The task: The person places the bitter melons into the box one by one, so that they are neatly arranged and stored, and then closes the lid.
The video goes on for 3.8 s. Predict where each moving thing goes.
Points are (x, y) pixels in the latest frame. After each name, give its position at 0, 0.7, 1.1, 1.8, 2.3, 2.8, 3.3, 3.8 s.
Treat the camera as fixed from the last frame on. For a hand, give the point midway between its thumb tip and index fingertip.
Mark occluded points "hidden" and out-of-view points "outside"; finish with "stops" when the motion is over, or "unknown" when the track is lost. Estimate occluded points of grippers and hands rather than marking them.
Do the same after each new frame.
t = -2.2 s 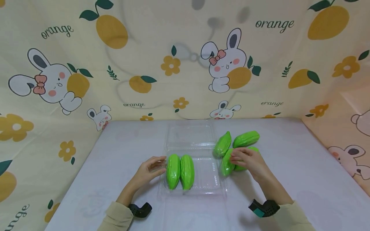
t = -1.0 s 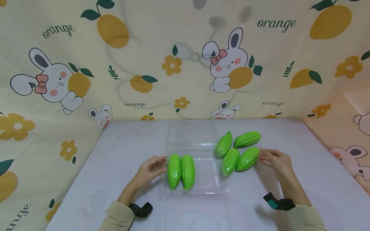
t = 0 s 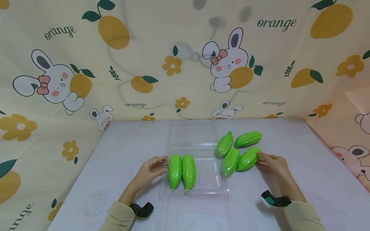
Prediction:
green bitter melon: (248, 159) (248, 159) (248, 160) (249, 159) (251, 157) (251, 156) (248, 154) (242, 154)
right hand: (262, 155) (260, 153) (259, 154) (260, 154) (260, 152) (261, 150) (258, 147) (252, 146)

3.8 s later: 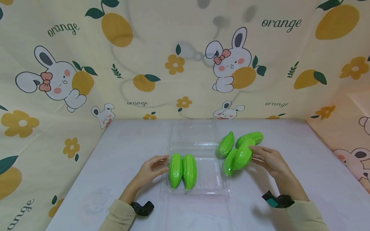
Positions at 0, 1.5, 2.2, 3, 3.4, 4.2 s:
green bitter melon: (243, 155) (227, 158) (219, 160) (212, 163) (209, 164) (205, 167)
right hand: (254, 147) (236, 149) (229, 149) (220, 152) (217, 152) (212, 155)

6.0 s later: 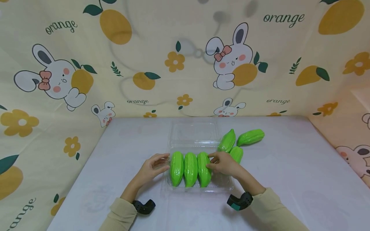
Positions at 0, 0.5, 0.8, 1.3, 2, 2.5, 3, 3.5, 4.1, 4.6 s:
right hand: (210, 161) (213, 160) (217, 157) (224, 156) (243, 151) (247, 153) (245, 153) (243, 153) stops

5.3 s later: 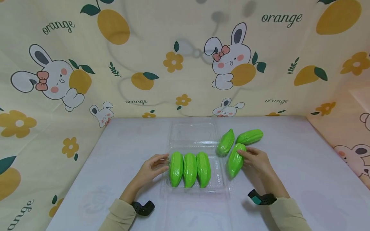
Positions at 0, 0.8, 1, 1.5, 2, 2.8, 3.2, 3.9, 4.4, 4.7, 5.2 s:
green bitter melon: (236, 160) (239, 154) (239, 154) (238, 155) (233, 157) (226, 160) (223, 161) (220, 164) (218, 167) stops
right hand: (245, 150) (248, 142) (248, 142) (246, 142) (240, 144) (232, 146) (229, 148) (225, 150) (221, 154) stops

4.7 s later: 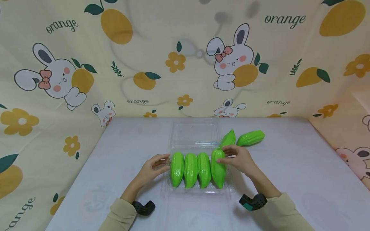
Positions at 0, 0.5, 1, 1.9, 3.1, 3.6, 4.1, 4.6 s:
right hand: (222, 155) (222, 156) (224, 156) (232, 149) (244, 143) (255, 141) (265, 139) (269, 138)

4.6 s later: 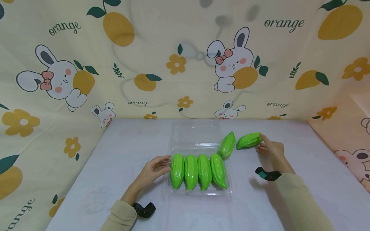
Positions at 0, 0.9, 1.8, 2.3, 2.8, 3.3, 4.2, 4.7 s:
green bitter melon: (250, 141) (250, 140) (251, 143) (251, 143) (248, 142) (245, 142) (231, 150) (221, 157)
right hand: (269, 139) (262, 137) stops

